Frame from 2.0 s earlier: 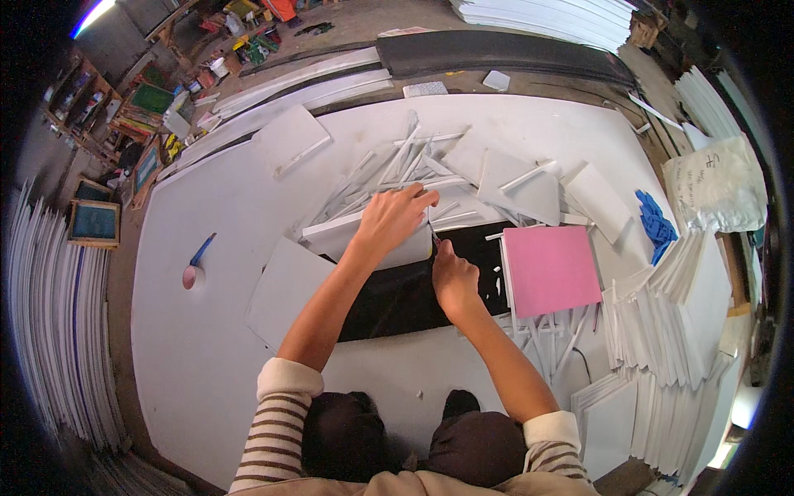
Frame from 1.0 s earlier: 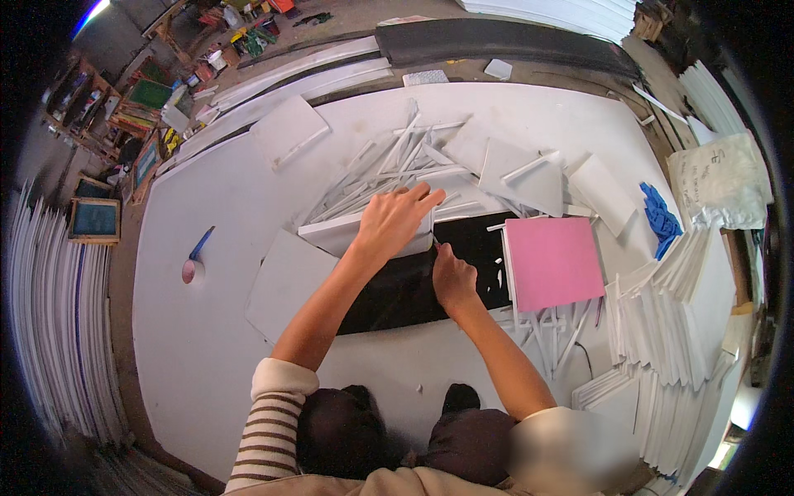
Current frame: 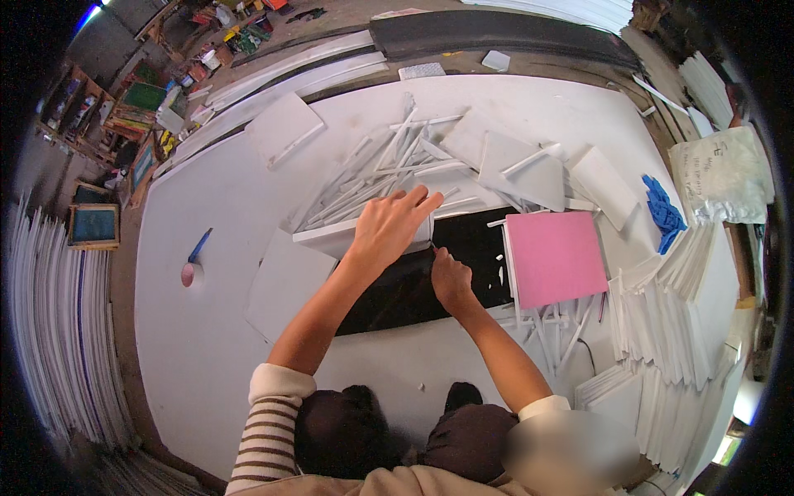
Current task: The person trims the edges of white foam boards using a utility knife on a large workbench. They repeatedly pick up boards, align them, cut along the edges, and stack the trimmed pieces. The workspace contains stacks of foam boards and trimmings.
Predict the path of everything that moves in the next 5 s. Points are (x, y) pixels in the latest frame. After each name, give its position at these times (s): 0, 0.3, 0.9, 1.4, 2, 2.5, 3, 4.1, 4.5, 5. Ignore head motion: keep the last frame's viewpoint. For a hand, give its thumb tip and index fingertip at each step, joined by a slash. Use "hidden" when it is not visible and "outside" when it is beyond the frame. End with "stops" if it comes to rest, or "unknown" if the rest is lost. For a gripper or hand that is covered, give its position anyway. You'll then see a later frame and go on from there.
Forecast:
red utility knife: (434, 249) (433, 251) (438, 263) (475, 198) (460, 192) (440, 213) (433, 208) hidden hidden (444, 209)
white foam board: (355, 241) (355, 240) (357, 239) (392, 214) (384, 227) (376, 265) (365, 277) (365, 279) (367, 270) (359, 245)
left hand: (415, 220)/(430, 202) (416, 220)/(431, 204) (417, 225)/(437, 196) (391, 235)/(387, 218) (411, 299)/(417, 290) (420, 197)/(413, 175) (393, 178)/(385, 174) (389, 180)/(378, 179) (405, 191)/(392, 184) (353, 177)/(345, 179)
right hand: (439, 263)/(442, 260) (438, 262)/(442, 262) (442, 273)/(446, 271) (467, 192)/(468, 199) (453, 177)/(455, 186) (432, 212)/(436, 214) (434, 218)/(446, 212) (420, 207)/(419, 188) (407, 195)/(410, 182) (445, 218)/(454, 210)

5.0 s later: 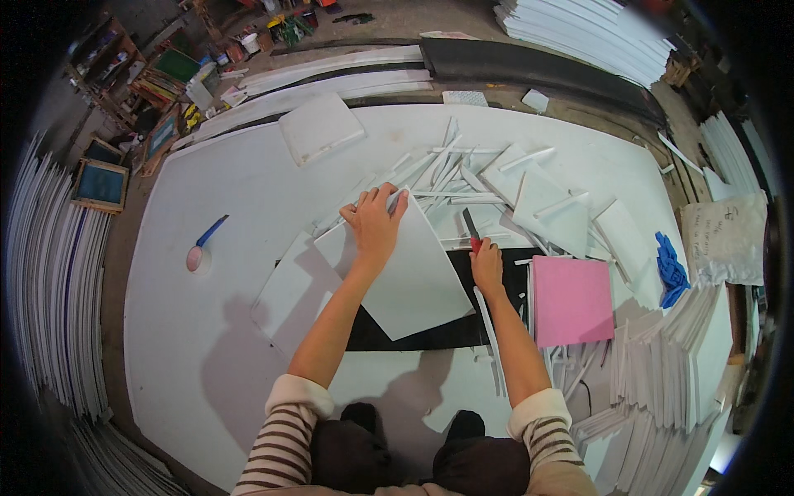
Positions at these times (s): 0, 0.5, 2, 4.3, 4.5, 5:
red utility knife: (475, 241) (478, 266) stops
white foam board: (397, 265) (395, 237) (605, 468) hidden hidden hidden
white foam board: (293, 295) (293, 295) (293, 295) (306, 296) (313, 275) (373, 222)
left hand: (405, 195)/(394, 195) (290, 180)/(300, 181) (586, 449)/(614, 421) (280, 324)/(260, 324) (267, 297)/(247, 289) (331, 182)/(330, 153)
right hand: (474, 250)/(483, 243) (499, 230)/(488, 222) outside (349, 272)/(352, 245) (367, 241)/(378, 226) (494, 165)/(515, 138)

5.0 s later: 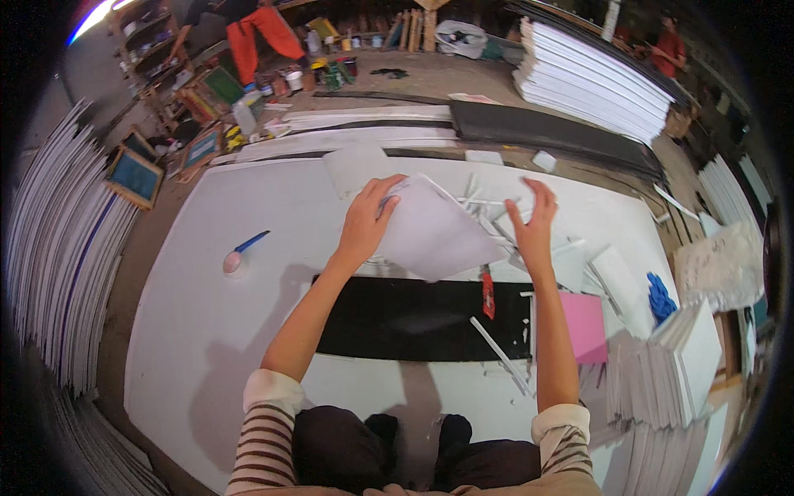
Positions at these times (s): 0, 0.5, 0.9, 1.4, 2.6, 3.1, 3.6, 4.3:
red utility knife: (488, 293) (488, 293) (488, 293) (484, 280) (452, 270) (447, 272) (443, 273) (440, 258)
white foam board: (428, 229) (410, 242) (397, 258) (394, 274) (370, 275) stops
left hand: (396, 202)/(398, 182) (382, 211)/(365, 188) (397, 243)/(384, 227) (405, 269)/(402, 254) (431, 260)/(422, 252) (431, 253)/(422, 248) (430, 251)/(421, 246) (427, 263)/(421, 248)
right hand: (507, 202)/(522, 184) (462, 218)/(465, 209) (470, 246)/(470, 241) (477, 298)/(491, 287) (450, 282)/(457, 286) unknown

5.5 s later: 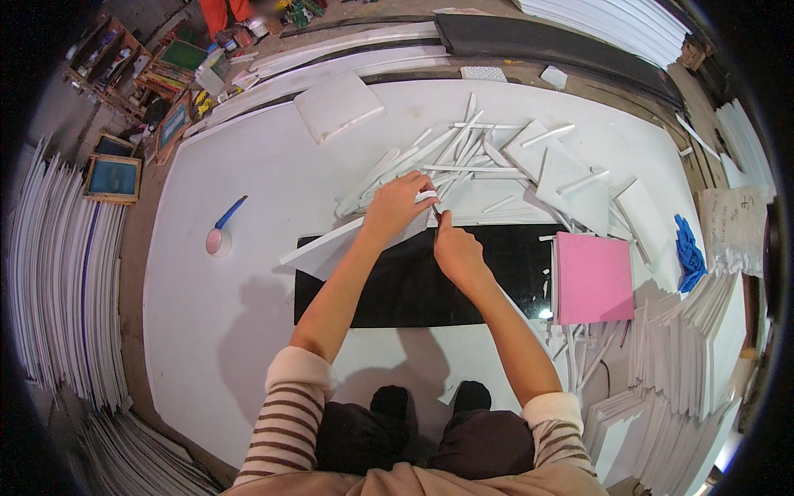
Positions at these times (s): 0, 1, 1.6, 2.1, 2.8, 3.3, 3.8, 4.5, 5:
red utility knife: (438, 215) (438, 217) (433, 220) (433, 225) (431, 225) (429, 227) (433, 239) (433, 252) (486, 213)
white foam board: (352, 239) (353, 235) (350, 236) (349, 235) (349, 237) (349, 235) (351, 237) (340, 237) (386, 178)
left hand: (437, 200)/(427, 192) (439, 203)/(428, 191) (434, 207)/(423, 196) (425, 213)/(415, 194) (427, 213)/(416, 195) (429, 214)/(419, 197) (426, 211)/(414, 194) (413, 204)/(402, 186) (351, 175)/(337, 163)
right hand: (439, 231)/(446, 225) (439, 229)/(444, 229) (436, 229)/(440, 231) (437, 235)/(442, 238) (433, 235)/(437, 236) (433, 239)/(435, 241) (434, 247)/(439, 250) (434, 261)/(439, 261) (498, 184)/(481, 197)

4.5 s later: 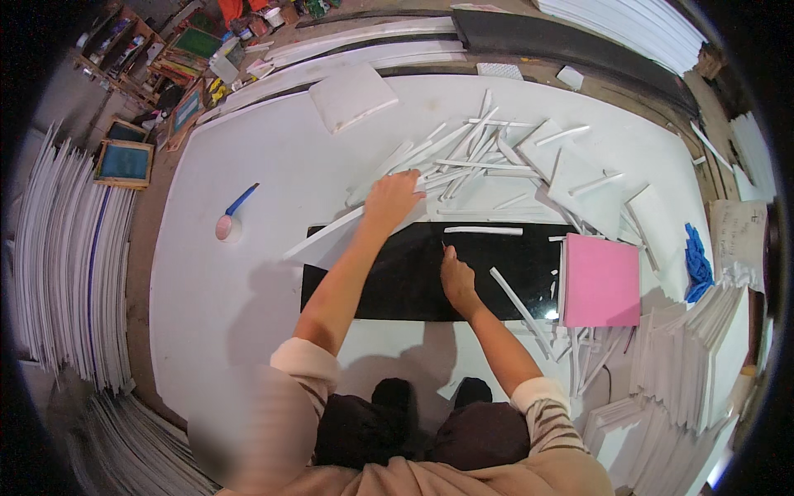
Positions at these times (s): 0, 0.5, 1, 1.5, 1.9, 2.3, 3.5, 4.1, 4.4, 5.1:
red utility knife: (444, 247) (500, 210) (533, 216) (508, 243) (485, 215) (469, 215) (453, 198) (450, 201) (455, 219) (450, 216)
white foam board: (352, 227) (401, 170) (448, 197) (409, 242) (381, 223) (381, 225) (373, 225) (377, 220) stops
left hand: (427, 198)/(416, 179) (366, 165)/(353, 153) (431, 292)/(433, 271) (430, 178)/(418, 151) (441, 190)/(435, 170) (437, 188)/(426, 175) (435, 196)/(430, 176) (437, 198)/(429, 180) (435, 192)/(425, 175) (447, 186)/(436, 176)
right hand: (445, 256)/(450, 256) (513, 182)/(496, 194) (503, 228)/(515, 218) (492, 256)/(498, 247) (482, 232)/(487, 224) (466, 233)/(482, 237) (452, 217)/(466, 220) (451, 219)/(461, 222) (455, 236)/(467, 241) (452, 232)/(461, 238)

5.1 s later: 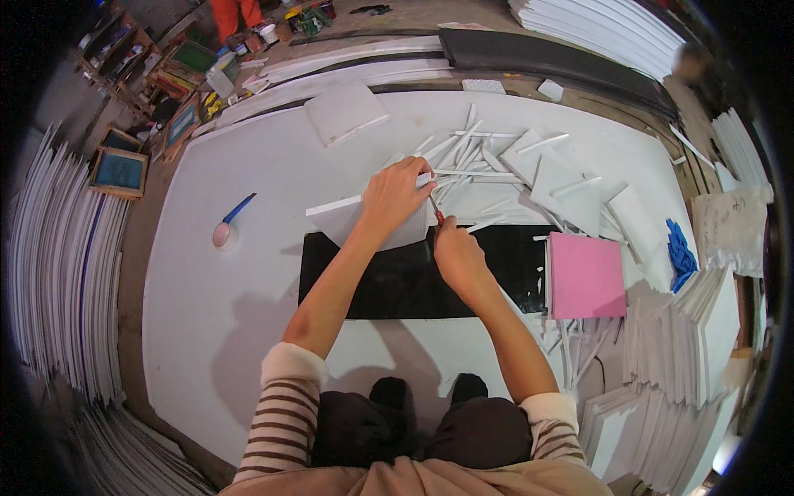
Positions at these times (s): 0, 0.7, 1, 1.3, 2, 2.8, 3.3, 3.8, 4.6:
left hand: (435, 187)/(424, 178) (435, 186)/(427, 177) (433, 198)/(430, 179) (431, 195)/(428, 178) (430, 193)/(425, 177) (441, 199)/(436, 179) (441, 201)/(434, 182) (437, 192)/(429, 183) (435, 204)/(431, 188)

